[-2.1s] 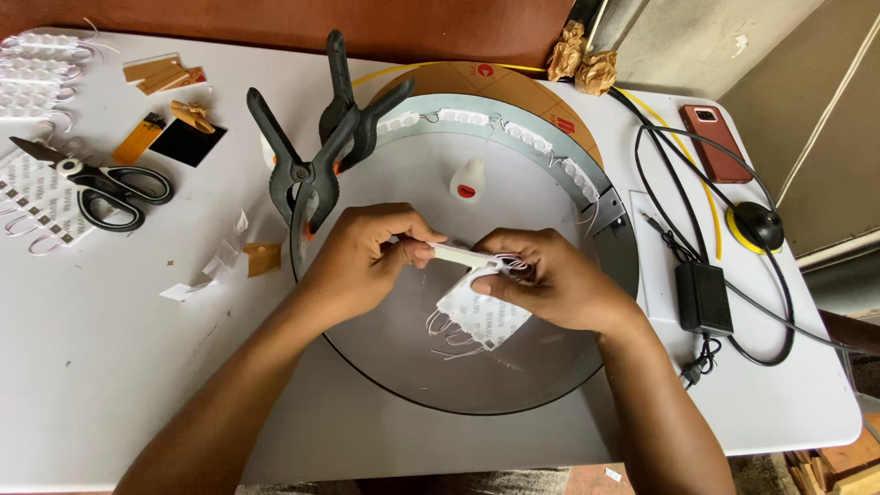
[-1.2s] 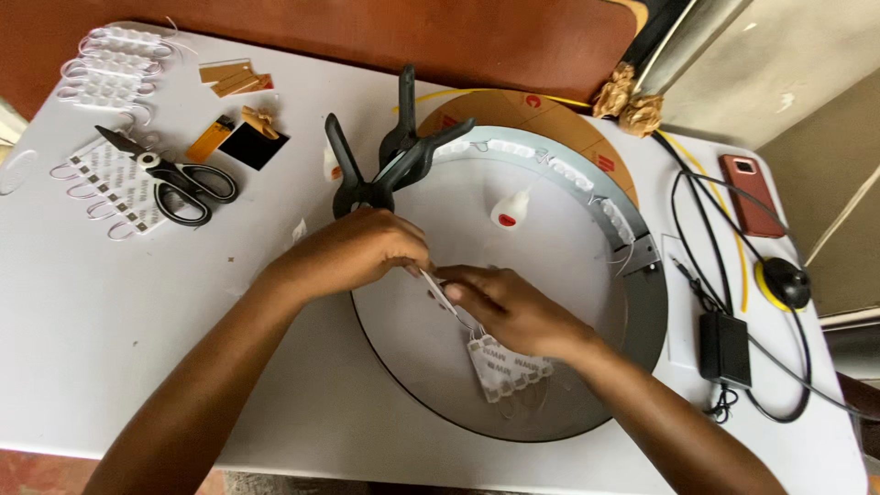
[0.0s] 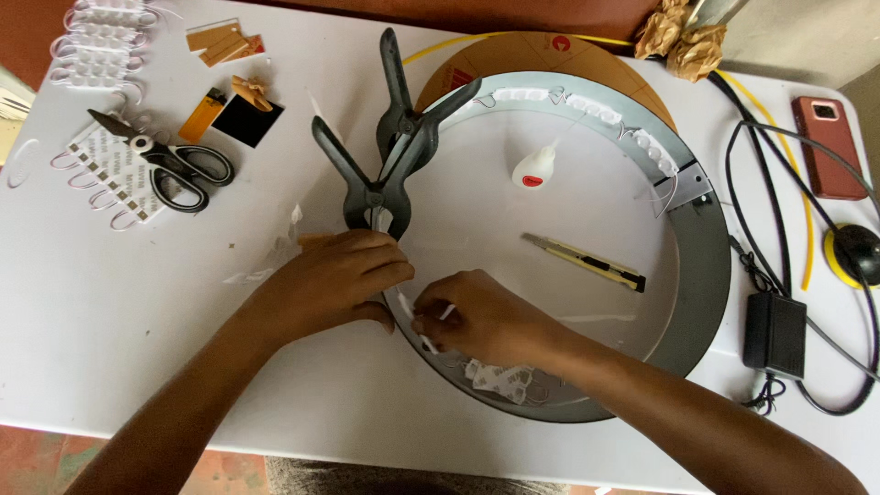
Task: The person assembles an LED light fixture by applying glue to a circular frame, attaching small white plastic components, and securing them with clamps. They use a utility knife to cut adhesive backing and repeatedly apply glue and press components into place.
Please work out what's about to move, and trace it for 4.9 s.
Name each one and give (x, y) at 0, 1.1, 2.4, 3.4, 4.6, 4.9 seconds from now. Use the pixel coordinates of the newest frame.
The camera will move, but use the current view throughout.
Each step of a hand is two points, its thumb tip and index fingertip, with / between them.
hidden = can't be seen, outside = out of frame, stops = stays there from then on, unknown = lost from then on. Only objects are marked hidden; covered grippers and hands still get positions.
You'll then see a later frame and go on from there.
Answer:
circular metal light frame: (553, 247) (561, 245) (559, 248) (556, 257) (520, 282) (508, 278)
string of white LED modules: (488, 371) (485, 375) (486, 375) (388, 256) stops
left hand: (400, 322)/(409, 274) (412, 299)/(408, 296) (402, 307)/(404, 298) (434, 357)/(378, 279) (378, 189)/(382, 158) (377, 175)/(399, 144)
right hand: (419, 319)/(413, 322) (413, 320)/(404, 327) (422, 323)/(414, 336) (551, 423)/(580, 414) (459, 488)/(473, 459) (690, 200)/(711, 170)

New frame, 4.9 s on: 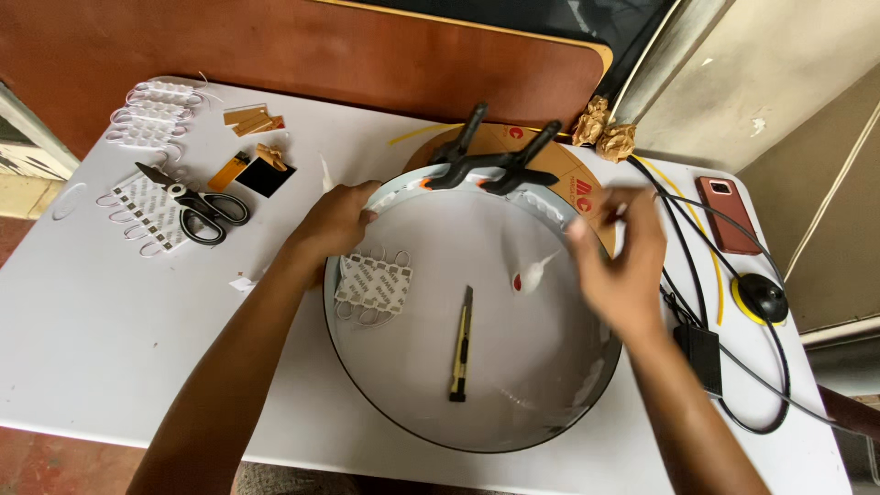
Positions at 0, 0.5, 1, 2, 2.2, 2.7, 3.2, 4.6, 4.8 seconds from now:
black spring clamp: (517, 169) (537, 179) (574, 130) (398, 178) stops
white glue bottle with red label: (529, 276) (529, 276) (529, 276) (529, 276) (529, 276) (529, 276) (529, 276) (399, 258) (398, 254)
left hand: (369, 215)/(387, 193) (382, 206)/(398, 194) (384, 210)/(395, 192) (382, 215)/(376, 207) (382, 215)/(376, 206) (384, 206)/(385, 188) (385, 204)/(383, 184) (375, 230)/(383, 193) (374, 231)/(384, 193)
right hand: (578, 218)/(591, 201) (547, 146)/(583, 131) (605, 108)/(633, 76) (403, 149)/(392, 116) (415, 147)/(402, 110) (418, 133)/(430, 103) (568, 295)/(594, 259) (398, 254)/(394, 244) (395, 248)/(396, 241)

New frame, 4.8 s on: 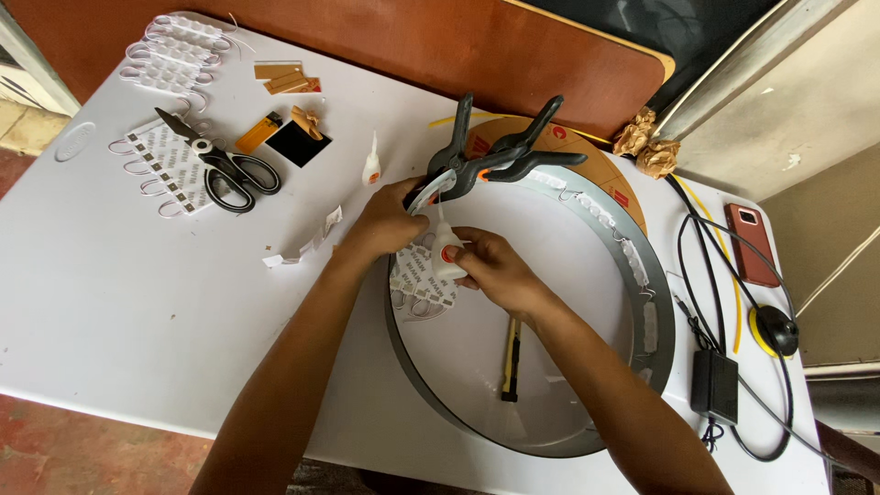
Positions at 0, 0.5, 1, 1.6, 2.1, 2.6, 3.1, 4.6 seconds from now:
circular metal light frame: (531, 308) (530, 309) (529, 307) (530, 307) (531, 308) (531, 306) (525, 298) (520, 323)
white glue bottle with red label: (447, 252) (442, 246) (442, 243) (437, 262) (477, 276) (564, 243) (571, 246) (542, 294)
left hand: (422, 223)/(432, 182) (423, 223)/(432, 181) (424, 222)/(433, 180) (422, 203)/(423, 178) (414, 209)/(426, 192) (400, 235)/(405, 224) (410, 215)/(422, 193) (412, 205)/(425, 199)
right hand: (446, 245)/(440, 235) (440, 239)/(435, 232) (443, 235)/(439, 226) (438, 254)/(431, 243) (481, 284)/(464, 249) (563, 258)/(560, 234) (573, 219)/(619, 193) (542, 325)/(530, 280)

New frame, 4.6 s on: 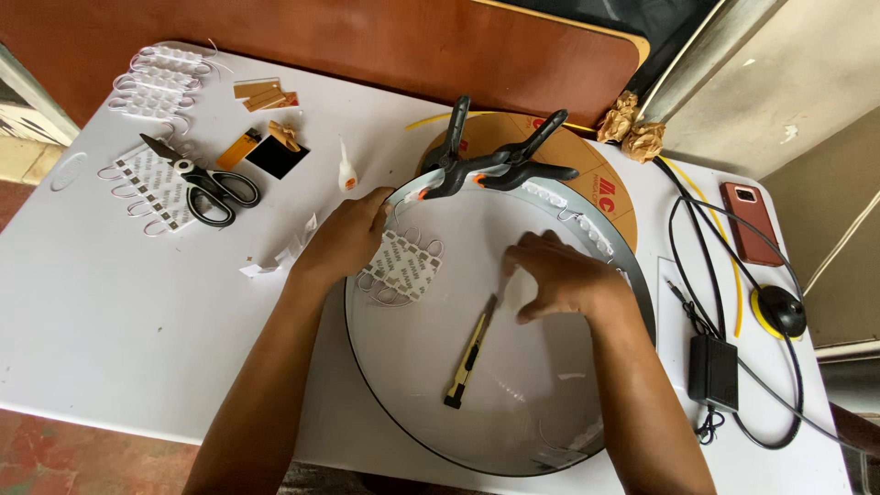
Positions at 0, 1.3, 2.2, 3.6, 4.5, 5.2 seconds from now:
string of white LED modules: (403, 265) (403, 265) (415, 267) (427, 263) (424, 270) (426, 278)
white glue bottle with red label: (520, 289) (517, 243) stops
left hand: (382, 209)/(397, 202) (383, 207)/(398, 200) (389, 208)/(399, 190) (407, 238)/(409, 234) (409, 260)/(416, 235) (408, 233)/(408, 236)
right hand: (521, 319)/(507, 276) (493, 300)/(540, 313) (424, 284)/(430, 249) (427, 262)/(418, 256) (420, 254)/(428, 239) (420, 258)/(425, 251)

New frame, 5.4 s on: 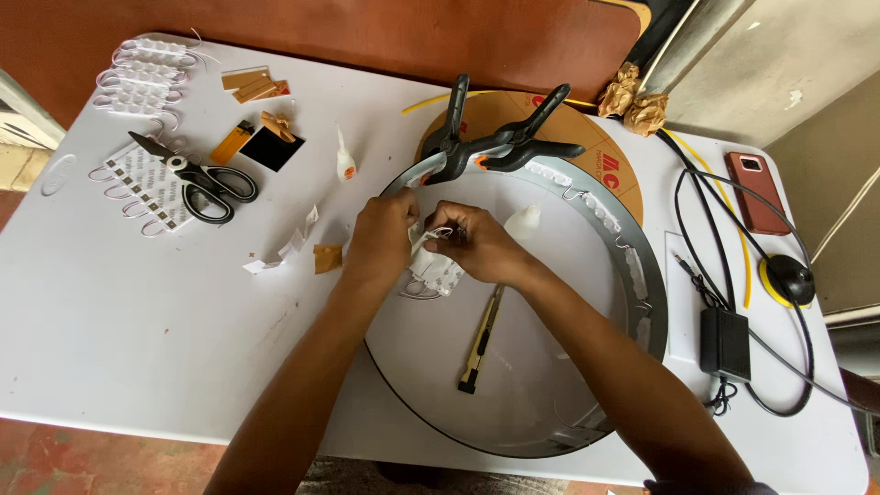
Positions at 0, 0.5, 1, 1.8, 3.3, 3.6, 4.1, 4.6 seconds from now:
string of white LED modules: (433, 265) (447, 285) (419, 252) (408, 269) (412, 283) stops
left hand: (412, 222)/(411, 223) (406, 205)/(413, 215) (405, 195)/(417, 201) (401, 246)/(397, 208) (386, 232)/(387, 229) (405, 222)/(390, 226) (387, 227)/(384, 211) (382, 224)/(377, 199)
right hand: (426, 245)/(432, 240) (452, 257)/(448, 252) (403, 278)/(419, 244) (401, 293)/(407, 281) (415, 211)/(409, 207) (416, 208)/(411, 212) (410, 201)/(407, 202) (409, 198)/(404, 199)

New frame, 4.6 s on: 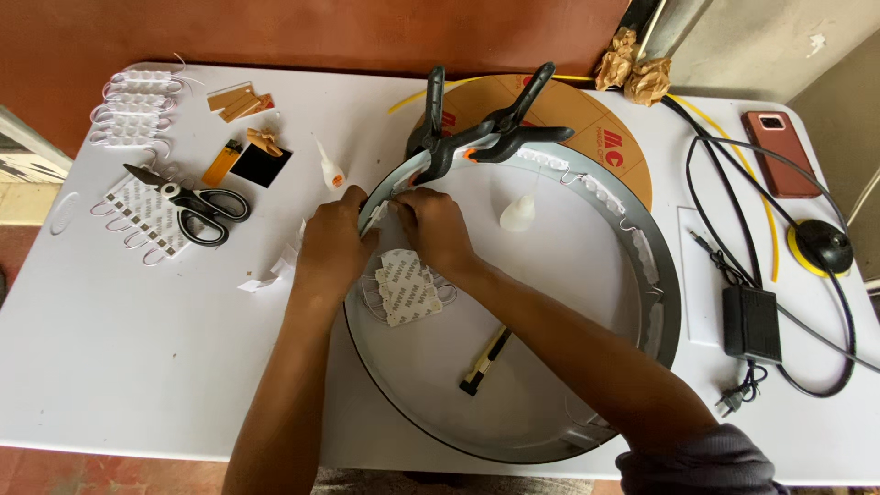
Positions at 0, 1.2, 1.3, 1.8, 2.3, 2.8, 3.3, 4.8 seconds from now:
black spring clamp: (506, 131) (506, 131) (506, 131) (506, 131) (506, 131) (507, 131) (532, 100) (362, 199)
left hand: (370, 231)/(363, 206) (369, 233)/(364, 228) (371, 229)/(364, 226) (367, 228)/(365, 224) (365, 235)/(357, 234) (368, 235)/(360, 233) (370, 236)/(363, 222) (366, 244)/(353, 228)
right hand: (397, 201)/(392, 202) (392, 200)/(388, 204) (389, 203)/(390, 206) (393, 207)/(393, 207) (625, 52)/(589, 42) (572, 64)/(545, 48) (581, 15)/(577, 23) (334, 141)/(322, 118)

